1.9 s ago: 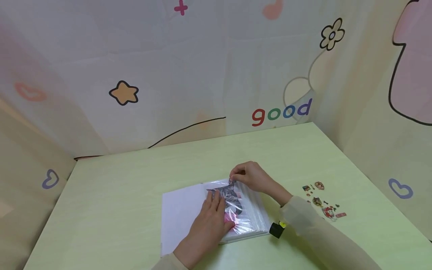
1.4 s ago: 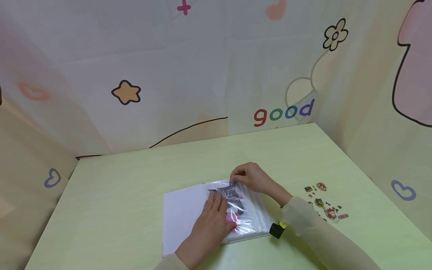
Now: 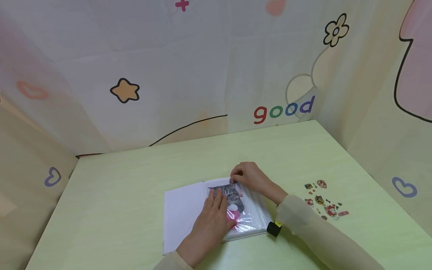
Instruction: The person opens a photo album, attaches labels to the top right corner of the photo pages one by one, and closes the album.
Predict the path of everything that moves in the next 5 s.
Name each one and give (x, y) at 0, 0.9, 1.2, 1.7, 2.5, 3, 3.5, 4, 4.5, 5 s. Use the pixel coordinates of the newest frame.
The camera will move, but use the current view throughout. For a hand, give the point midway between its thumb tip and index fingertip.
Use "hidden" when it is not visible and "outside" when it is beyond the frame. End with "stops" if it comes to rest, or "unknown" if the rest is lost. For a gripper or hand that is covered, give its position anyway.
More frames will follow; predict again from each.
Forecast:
right hand: (233, 175) (234, 187) (232, 190) (233, 187) (234, 190) (232, 192) (232, 189) (232, 187) (232, 183) (232, 182)

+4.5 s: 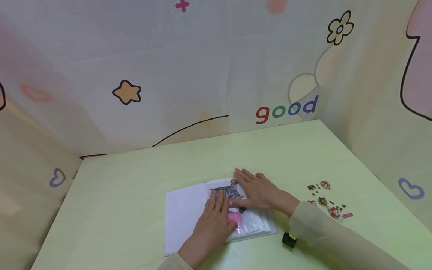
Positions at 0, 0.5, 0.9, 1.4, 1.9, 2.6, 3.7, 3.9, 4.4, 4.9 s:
right hand: (234, 184) (234, 183) (234, 189) (234, 198) (234, 197) (233, 188) (232, 197) unknown

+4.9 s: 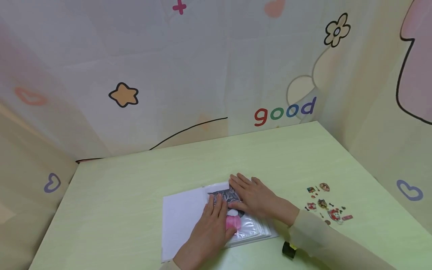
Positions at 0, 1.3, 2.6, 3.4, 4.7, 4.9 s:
right hand: (231, 189) (231, 190) (244, 177) (244, 179) (239, 185) (239, 185)

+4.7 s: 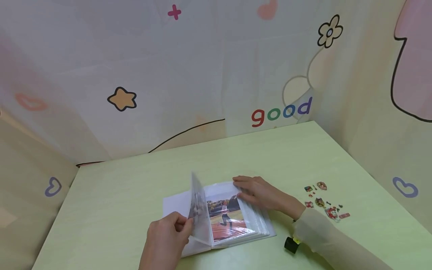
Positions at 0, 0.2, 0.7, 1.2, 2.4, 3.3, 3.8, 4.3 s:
left hand: (196, 218) (188, 222) (180, 231) (178, 234) (185, 232) (192, 220) (212, 210) (229, 198)
right hand: (237, 185) (237, 186) (237, 186) (237, 186) (237, 187) (240, 182) (253, 184) (274, 184)

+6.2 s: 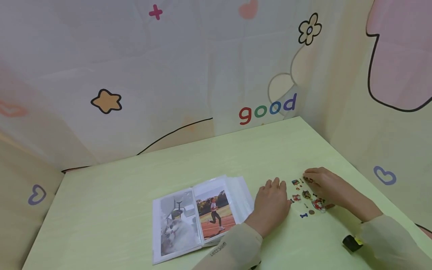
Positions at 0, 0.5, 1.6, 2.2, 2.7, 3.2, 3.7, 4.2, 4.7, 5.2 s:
red shield-shaped sticker: (308, 180) (308, 181) (309, 180) (308, 182) (304, 189) (304, 188) (298, 182) (278, 177) (256, 179) (228, 182)
left hand: (284, 190) (289, 198) (288, 201) (287, 199) (287, 201) (288, 199) (281, 197) (241, 191) (206, 196) (189, 204)
right hand: (302, 177) (301, 178) (304, 179) (305, 180) (300, 185) (300, 184) (294, 176) (275, 173) (255, 176) (229, 177)

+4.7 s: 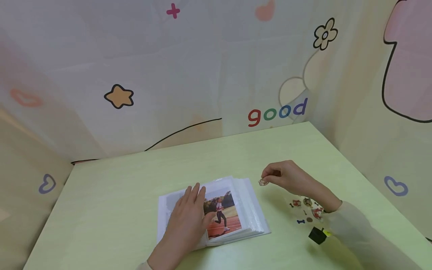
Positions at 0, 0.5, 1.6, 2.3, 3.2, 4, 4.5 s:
red shield-shaped sticker: (263, 182) (235, 183) (195, 190) (192, 193) stops
left hand: (212, 196) (194, 203) (185, 210) (185, 211) (192, 212) (207, 212) (207, 213)
right hand: (262, 179) (236, 179) (197, 183) (194, 188) (193, 182) (198, 202) (199, 204)

